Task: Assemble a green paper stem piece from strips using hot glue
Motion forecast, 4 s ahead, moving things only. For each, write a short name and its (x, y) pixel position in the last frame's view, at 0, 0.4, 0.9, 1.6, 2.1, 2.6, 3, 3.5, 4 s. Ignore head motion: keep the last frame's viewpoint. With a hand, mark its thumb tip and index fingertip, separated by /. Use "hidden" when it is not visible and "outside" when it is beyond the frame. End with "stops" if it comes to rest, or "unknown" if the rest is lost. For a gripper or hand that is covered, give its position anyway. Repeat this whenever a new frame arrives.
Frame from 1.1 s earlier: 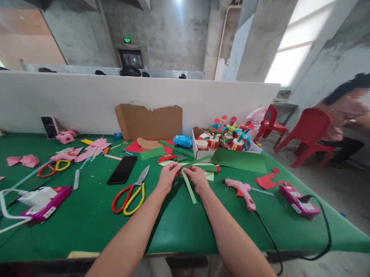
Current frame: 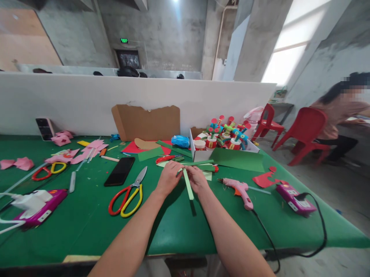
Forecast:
left hand: (183, 169)/(186, 169) (182, 167)/(182, 170) (182, 166)/(178, 168) (181, 166)/(175, 169) (182, 166)/(177, 170) (180, 164)/(176, 170) (181, 164)/(176, 171) (181, 164)/(177, 170) (184, 167)/(182, 169)
right hand: (183, 165)/(188, 168) (183, 164)/(186, 168) (180, 165)/(182, 169) (178, 167)/(179, 169) (179, 166)/(182, 172) (178, 167)/(180, 171) (177, 168)/(181, 172) (178, 168)/(181, 171) (179, 167)/(184, 170)

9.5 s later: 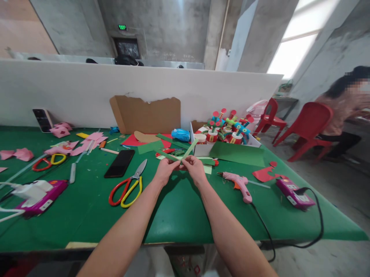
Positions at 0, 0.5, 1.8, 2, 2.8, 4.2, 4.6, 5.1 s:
left hand: (183, 161)/(181, 161) (183, 161)/(180, 164) (180, 156)/(178, 161) (181, 156)/(178, 161) (179, 155)/(175, 161) (168, 147)/(161, 153) (163, 146)/(163, 151) (181, 158)/(179, 159)
right hand: (180, 159)/(184, 160) (180, 158)/(185, 161) (178, 159)/(180, 160) (179, 158)/(181, 161) (184, 152)/(182, 160) (175, 163)/(181, 165) (180, 157)/(184, 159) (177, 159)/(181, 160)

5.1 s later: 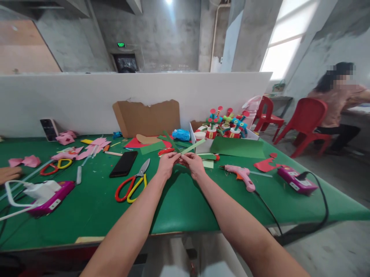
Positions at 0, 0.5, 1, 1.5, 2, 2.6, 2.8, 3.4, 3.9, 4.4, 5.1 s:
right hand: (179, 154)/(183, 156) (183, 151)/(185, 155) (198, 144)/(200, 149) (194, 147)/(196, 148) (182, 155)/(185, 156) (181, 156)/(184, 156) (181, 156)/(184, 156) (180, 155)/(182, 156) (181, 152)/(183, 155) (182, 152)/(184, 156) (181, 155)/(183, 157)

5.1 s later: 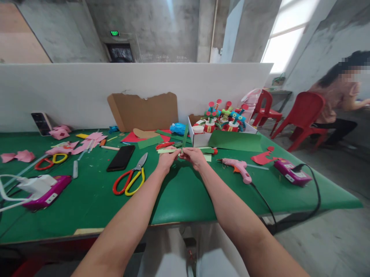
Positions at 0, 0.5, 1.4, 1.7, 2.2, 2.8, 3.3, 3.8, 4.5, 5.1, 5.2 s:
joined light and dark green paper strips: (181, 151) (181, 152) (180, 150) (179, 150) (179, 151) (180, 152) (180, 152) (182, 148) (179, 149) (174, 149) (174, 149)
left hand: (182, 149)/(178, 152) (181, 149)/(177, 153) (180, 147)/(175, 153) (180, 146)/(177, 152) (181, 148)/(178, 151) (170, 142)/(164, 147) (158, 138)/(156, 144) (184, 148)/(180, 149) (183, 148)/(179, 151) (176, 146)/(172, 149) (177, 146)/(172, 149)
right hand: (179, 148)/(181, 151) (180, 150)/(181, 152) (176, 149)/(180, 153) (177, 149)/(183, 149) (177, 150)/(181, 151) (177, 153)/(182, 153) (177, 155)/(182, 154) (180, 146)/(186, 149) (177, 147)/(181, 151) (195, 138)/(195, 143) (197, 137)/(196, 140)

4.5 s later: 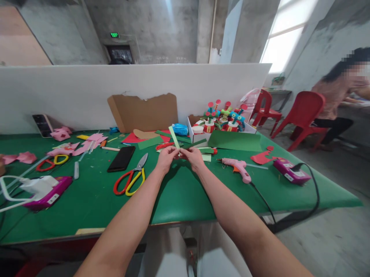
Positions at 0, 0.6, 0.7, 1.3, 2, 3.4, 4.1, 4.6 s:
right hand: (177, 147)/(180, 151) (195, 138)/(194, 143) (196, 137)/(195, 140) (177, 149)/(182, 151) (177, 148)/(180, 150) (182, 145)/(184, 147) (176, 148)/(181, 150) (176, 148)/(179, 150)

